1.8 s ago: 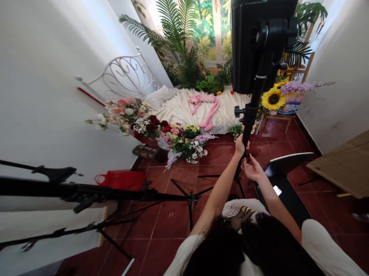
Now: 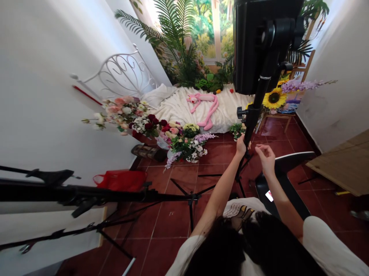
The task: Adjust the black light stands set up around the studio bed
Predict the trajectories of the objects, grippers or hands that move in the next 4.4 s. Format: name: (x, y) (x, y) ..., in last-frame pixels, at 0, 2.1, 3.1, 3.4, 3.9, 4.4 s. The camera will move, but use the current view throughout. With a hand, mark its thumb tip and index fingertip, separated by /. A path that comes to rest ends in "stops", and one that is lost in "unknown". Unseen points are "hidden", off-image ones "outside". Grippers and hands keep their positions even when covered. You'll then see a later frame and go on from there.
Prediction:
black light stand with cylindrical lamp: (252, 117) (246, 137) stops
left hand: (242, 131)/(248, 142) (239, 137)/(241, 142) (242, 138)/(245, 145) stops
right hand: (255, 148)/(260, 149) (237, 140)/(242, 137) (249, 153)/(254, 152) (250, 157)/(255, 157) (246, 160)/(250, 164) (251, 153)/(249, 164)

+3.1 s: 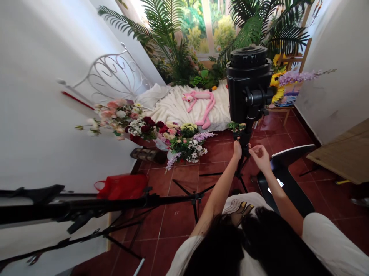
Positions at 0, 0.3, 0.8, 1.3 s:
right hand: (249, 150)/(254, 149) (251, 154)/(255, 154) (247, 157)/(251, 161) (251, 150)/(250, 162)

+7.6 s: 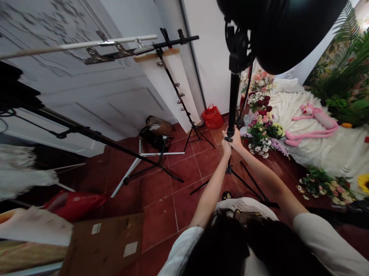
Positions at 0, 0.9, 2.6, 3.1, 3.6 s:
left hand: (225, 132)/(230, 135) (225, 134)/(230, 137) (224, 135)/(229, 138) (225, 134)/(229, 139) (226, 153)/(227, 149)
right hand: (221, 129)/(227, 128) (234, 145)/(236, 135) (233, 133)/(235, 133) (228, 134)/(231, 136) (255, 168)/(253, 167)

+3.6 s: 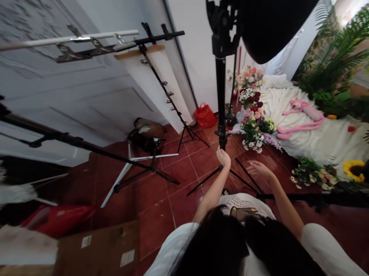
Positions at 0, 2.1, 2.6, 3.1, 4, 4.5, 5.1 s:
black light stand with cylindrical lamp: (329, 199) (352, 196) outside outside outside outside outside
black light stand with dome reflector: (222, 133) (224, 125) stops
right hand: (250, 163)/(248, 162) (334, 183)/(354, 189) (359, 181)/outside outside (319, 203)/(314, 218) (322, 206)/(311, 216) (305, 200)/(307, 213)

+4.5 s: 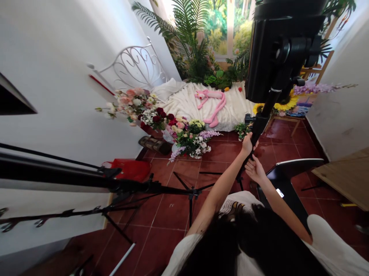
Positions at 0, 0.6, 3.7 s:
black light stand with cylindrical lamp: (260, 123) (260, 123) (249, 151)
black light stand with dome reflector: (118, 185) (118, 185) (134, 183)
left hand: (252, 130)/(255, 142) (252, 129)/(257, 141) (142, 186)/(150, 177)
right hand: (252, 154)/(255, 165) (247, 158)/(253, 164) (151, 172)/(159, 174)

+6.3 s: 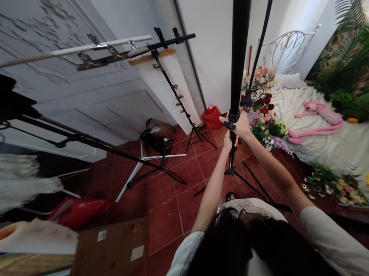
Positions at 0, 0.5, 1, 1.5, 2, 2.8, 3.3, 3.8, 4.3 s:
black light stand with dome reflector: (234, 118) (233, 120) (233, 120) (233, 118) (232, 118) (233, 119) (235, 117) (229, 115) (224, 114)
right hand: (218, 116)/(225, 111) (242, 147)/(239, 138) (240, 139)/(237, 137) (234, 137)/(238, 136) (241, 140)/(237, 137) (236, 135)/(244, 140) (246, 141)/(248, 148) (266, 172)/(267, 175) (287, 188)/(288, 190)

